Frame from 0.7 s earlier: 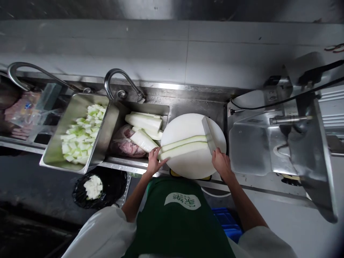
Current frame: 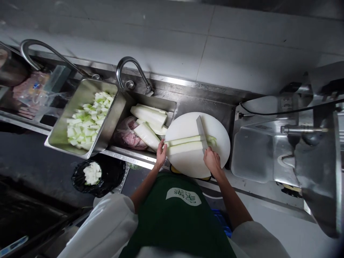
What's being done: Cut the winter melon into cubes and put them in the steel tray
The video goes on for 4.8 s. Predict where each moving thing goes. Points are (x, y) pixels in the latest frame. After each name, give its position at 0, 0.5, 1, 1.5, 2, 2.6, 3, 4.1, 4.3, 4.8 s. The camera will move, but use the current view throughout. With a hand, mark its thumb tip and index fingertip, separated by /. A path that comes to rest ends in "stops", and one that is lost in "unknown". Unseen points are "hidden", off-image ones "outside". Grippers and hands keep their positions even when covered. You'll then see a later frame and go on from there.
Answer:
steel cleaver with black handle: (203, 135) (200, 135) (194, 135) (186, 137) (183, 139) (182, 139) (177, 139) (176, 139) (181, 140) (173, 138)
pair of long winter melon strips: (188, 145) (188, 144) (188, 143) (190, 142) (191, 142) (192, 142) (194, 142) (196, 141) (199, 140) (202, 139)
left hand: (166, 143)/(165, 138) (164, 143)/(166, 139) (164, 142)/(166, 139) (164, 142)/(166, 138) (163, 142)/(166, 138) (167, 142)/(167, 137) (168, 144)/(167, 137) (169, 150)/(168, 149) (173, 150)/(173, 148) (173, 153)/(174, 153)
right hand: (207, 151)/(208, 151) (204, 150)/(204, 151) (198, 152)/(199, 153) (192, 154)/(193, 154) (187, 154)/(189, 155) (187, 154)/(188, 155) (182, 154)/(184, 156) (181, 153)/(183, 155) (186, 156)/(188, 158) (177, 155)/(179, 157)

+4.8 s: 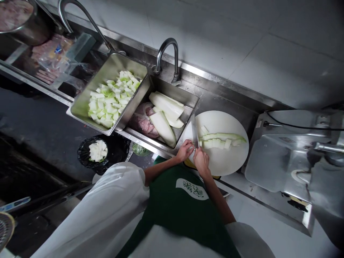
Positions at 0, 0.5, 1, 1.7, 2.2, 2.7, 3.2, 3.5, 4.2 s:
steel cleaver with black handle: (195, 134) (203, 134) (199, 142) (242, 179) (222, 163) (214, 155) (188, 141) (206, 152) (238, 172)
handful of winter melon cubes: hidden hidden hidden (215, 141) (216, 142) (215, 147) (185, 131) (115, 99) hidden
left hand: (194, 148)/(194, 149) (195, 147)/(194, 148) (221, 164)/(231, 162) (202, 148)/(211, 136) (202, 156)/(216, 144) (215, 165)/(222, 153) (192, 145)/(194, 129) (120, 100)/(112, 93) (187, 124)/(191, 123)
right hand: (197, 151)/(197, 153) (209, 151)/(210, 152) (214, 164)/(216, 161) (238, 196)/(237, 200) (215, 170)/(214, 176) (204, 164)/(203, 170) (182, 151)/(183, 154) unknown

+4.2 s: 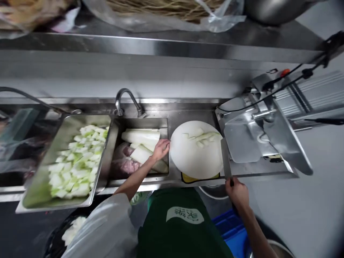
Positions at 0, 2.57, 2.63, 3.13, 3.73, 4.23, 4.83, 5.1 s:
steel cleaver with black handle: (226, 162) hidden hidden hidden (193, 162) (232, 149) (221, 140) (229, 146)

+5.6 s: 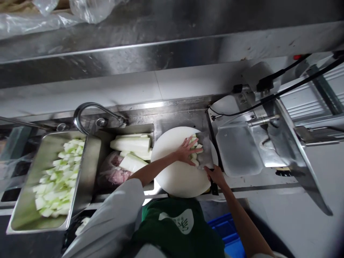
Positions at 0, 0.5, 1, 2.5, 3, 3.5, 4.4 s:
steel cleaver with black handle: (206, 153) (198, 159) (190, 162) (78, 202) (145, 190) (183, 184) (190, 186)
handful of green-edged winter melon cubes: (195, 149) (192, 151) (187, 153) hidden hidden hidden hidden
left hand: (195, 166)/(201, 149) (195, 164)/(195, 147) (195, 164)/(194, 151) (90, 184)/(96, 179) unknown
right hand: (204, 167)/(209, 171) (196, 171)/(201, 176) (188, 174)/(193, 179) (118, 191)/(131, 191) unknown

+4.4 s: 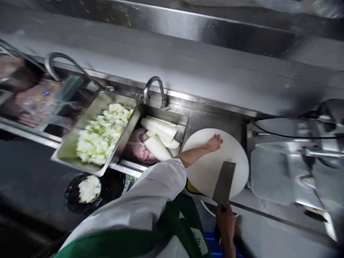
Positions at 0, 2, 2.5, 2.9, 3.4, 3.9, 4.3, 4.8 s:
steel cleaver with black handle: (224, 186) (215, 167) stops
large peeled winter melon slab: (157, 148) (158, 153) (156, 143) (154, 136) (155, 133) (163, 136) (173, 141) (186, 151)
left hand: (218, 146)/(220, 147) (153, 148)/(152, 141) unknown
right hand: (219, 203)/(218, 204) (167, 119)/(168, 112) (162, 118)/(161, 114) (168, 117)/(168, 112) (169, 109)/(172, 108) (159, 139)/(163, 137) (182, 131)/(187, 137) (221, 167)/(220, 166)

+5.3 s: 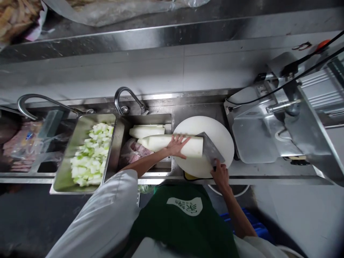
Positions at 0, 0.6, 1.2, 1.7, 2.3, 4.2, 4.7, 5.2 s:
steel cleaver with black handle: (212, 151) (237, 158) (218, 145) (217, 146) (213, 148) (194, 146) (191, 146) (196, 136)
large peeled winter melon slab: (173, 145) (178, 144) (177, 145) (177, 145) (177, 145) hidden (177, 156) (177, 158)
left hand: (188, 157)/(190, 137) (193, 152)/(189, 133) (201, 139)/(199, 129) stops
right hand: (215, 170)/(217, 159) (236, 171)/(238, 178) (215, 155)/(215, 161) (212, 156)/(212, 162) (206, 159)/(206, 165) (189, 166)/(195, 157) (182, 161)/(189, 155) (190, 154)/(195, 148)

